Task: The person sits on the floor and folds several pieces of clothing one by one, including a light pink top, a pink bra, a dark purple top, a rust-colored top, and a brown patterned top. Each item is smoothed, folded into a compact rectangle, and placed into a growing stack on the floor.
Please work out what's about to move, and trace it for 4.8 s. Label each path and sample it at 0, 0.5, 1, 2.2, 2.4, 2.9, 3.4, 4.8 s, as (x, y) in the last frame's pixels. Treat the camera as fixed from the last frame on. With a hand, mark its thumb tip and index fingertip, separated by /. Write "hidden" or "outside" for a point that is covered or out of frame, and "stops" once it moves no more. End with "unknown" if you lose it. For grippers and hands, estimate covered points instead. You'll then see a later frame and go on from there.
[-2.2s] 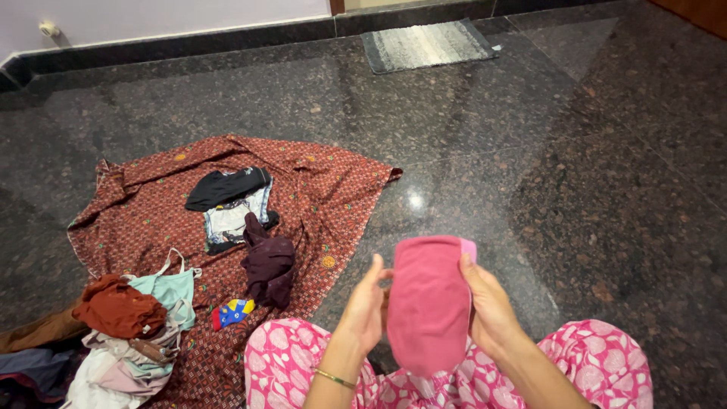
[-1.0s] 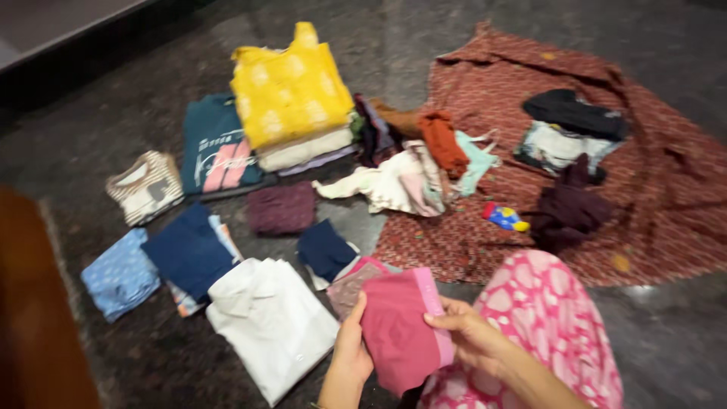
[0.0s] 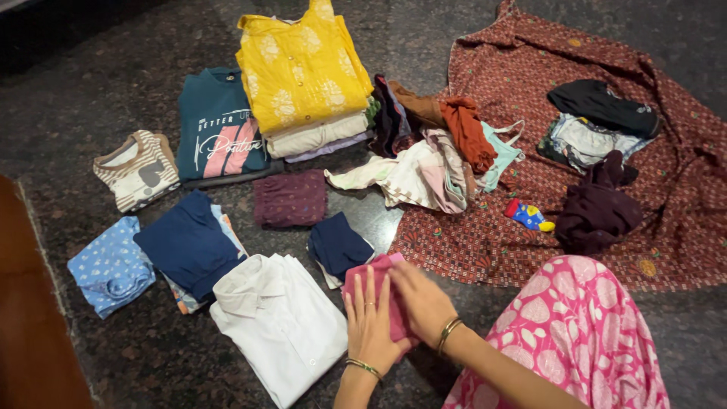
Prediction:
dark purple patterned underwear: (596, 212) (596, 212) (596, 212) outside outside outside outside outside
left hand: (418, 341)/(382, 273) (408, 349)/(380, 276) (474, 265)/(466, 230) (687, 280)/(685, 271) outside (718, 309)/(713, 309) (644, 324)/(650, 312) outside
right hand: (402, 301)/(394, 267) (404, 326)/(391, 282) (624, 252)/(622, 235) outside outside outside outside outside

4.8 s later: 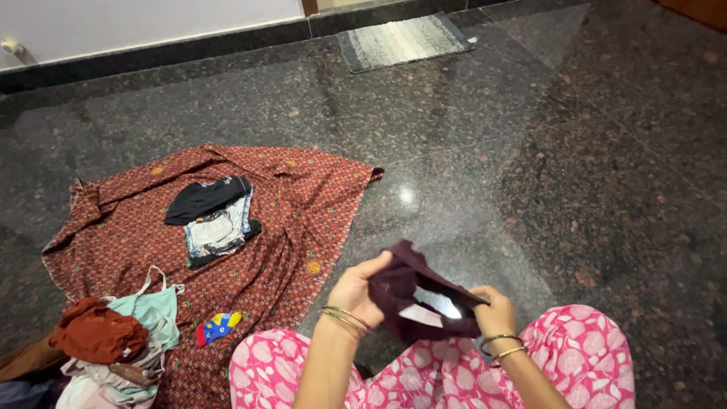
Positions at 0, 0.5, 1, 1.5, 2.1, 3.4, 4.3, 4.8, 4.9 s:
dark purple patterned underwear: (418, 298) (408, 311) (427, 295) (435, 309) (397, 294) (421, 331) (405, 274) (397, 272) (397, 270)
left hand: (385, 258)/(402, 260) (361, 278)/(377, 279) (415, 312)/(413, 302) (361, 266)/(368, 278) (378, 277)/(371, 235) (401, 267)/(411, 284) (379, 268)/(398, 257) (353, 279)/(354, 263) (346, 269)/(340, 248)
right hand: (470, 296)/(476, 288) (454, 276)/(426, 274) (453, 261)/(432, 259) (498, 261)/(492, 248) (411, 306)/(396, 286) (434, 253)/(440, 278) (449, 238)/(423, 252) (456, 245)/(449, 238) (467, 237)/(465, 227)

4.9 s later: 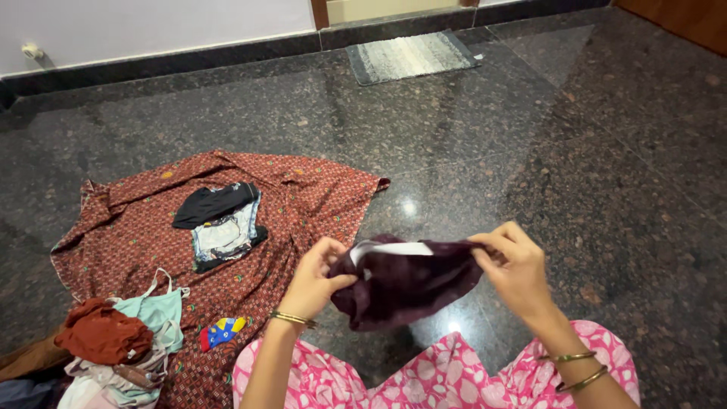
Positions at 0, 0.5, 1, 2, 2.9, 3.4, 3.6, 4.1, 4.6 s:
dark purple patterned underwear: (403, 281) (417, 276) (470, 271) (455, 264) (401, 278) (406, 265) (415, 263) (399, 269) (394, 281)
left hand: (353, 278)/(347, 256) (350, 267)/(337, 258) (465, 314)/(442, 300) (386, 261)/(384, 255) (342, 248)/(354, 210) (324, 235)/(326, 209) (318, 232)/(314, 236) (314, 247)/(311, 249) (296, 248)/(297, 252)
right hand: (474, 250)/(473, 239) (513, 231)/(505, 220) (508, 220)/(498, 211) (520, 224)/(528, 217) (472, 282)/(461, 269) (481, 256)/(488, 248) (505, 229)/(508, 218) (490, 239)/(492, 231) (495, 266)/(477, 260)

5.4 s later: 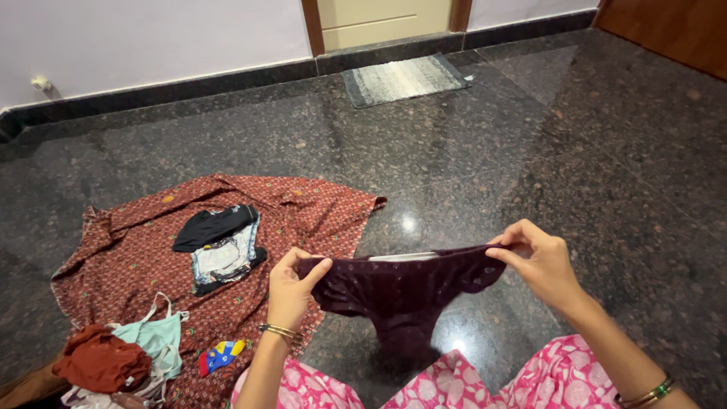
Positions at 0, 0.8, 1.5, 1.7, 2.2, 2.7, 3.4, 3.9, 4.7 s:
dark purple patterned underwear: (403, 293) (451, 277) (419, 324) (420, 324) (424, 317) (407, 314) (403, 320) stops
left hand: (327, 263)/(317, 264) (370, 295)/(367, 305) (387, 341)/(372, 319) (395, 348)/(389, 328) (400, 330)/(396, 326) (390, 319)/(387, 311) (387, 330)/(380, 314) (395, 336)/(392, 322) (381, 345)/(392, 341)
right hand: (493, 251)/(502, 245) (458, 187)/(456, 173) (462, 310)/(490, 306) (463, 323)/(476, 317) (471, 303)/(481, 298) (410, 322)/(424, 314) (418, 328)/(418, 311) (417, 319)/(408, 300) (414, 390)/(405, 368)

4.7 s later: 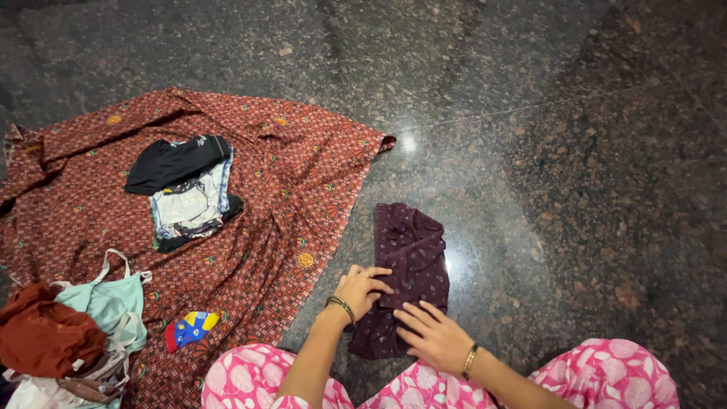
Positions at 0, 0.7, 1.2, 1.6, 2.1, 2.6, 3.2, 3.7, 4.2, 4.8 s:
dark purple patterned underwear: (407, 276) (398, 262) (403, 281) (402, 287) (388, 291) (370, 306) outside outside outside outside
left hand: (377, 298)/(390, 294) (380, 281)/(368, 291) (386, 298)/(391, 271) (405, 329)/(390, 275) (349, 291)/(346, 279) (295, 276)/(330, 265) outside outside outside outside
right hand: (411, 353)/(403, 330) (419, 265)/(423, 255) (403, 293)/(402, 280) (413, 255)/(426, 250) (363, 321)/(371, 286) (388, 274)/(374, 249) (181, 375)/(178, 347) outside outside outside

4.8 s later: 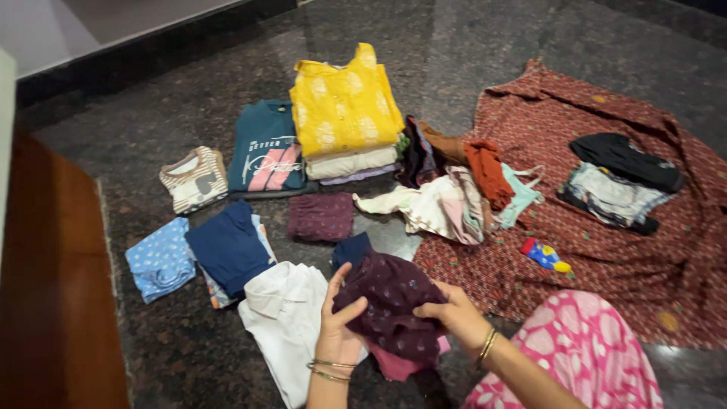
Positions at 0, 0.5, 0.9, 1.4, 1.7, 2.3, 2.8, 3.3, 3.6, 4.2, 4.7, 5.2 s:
dark purple patterned underwear: (392, 304) (338, 213) (329, 218) (330, 222) (321, 215) (321, 215) (321, 215) (321, 215) hidden hidden hidden hidden
rust-colored underwear: (488, 173) (488, 173) (488, 173) (488, 173) (488, 173) (488, 173) (492, 190) outside outside outside outside outside
left hand: (362, 300)/(352, 265) (312, 214)/(310, 198) (312, 214)/(298, 195) (330, 235)/(330, 217) (352, 221)/(354, 207) (459, 246)/(455, 247) (501, 248)/(501, 218) (689, 283)/(719, 240) outside (668, 386)/(691, 385) outside outside
right hand: (418, 312)/(409, 294) (399, 240)/(391, 226) (434, 252)/(425, 244) (452, 284)/(451, 273) (484, 282)/(495, 254) (498, 270)/(497, 250) (541, 296)/(542, 275) (700, 334)/outside outside outside outside outside

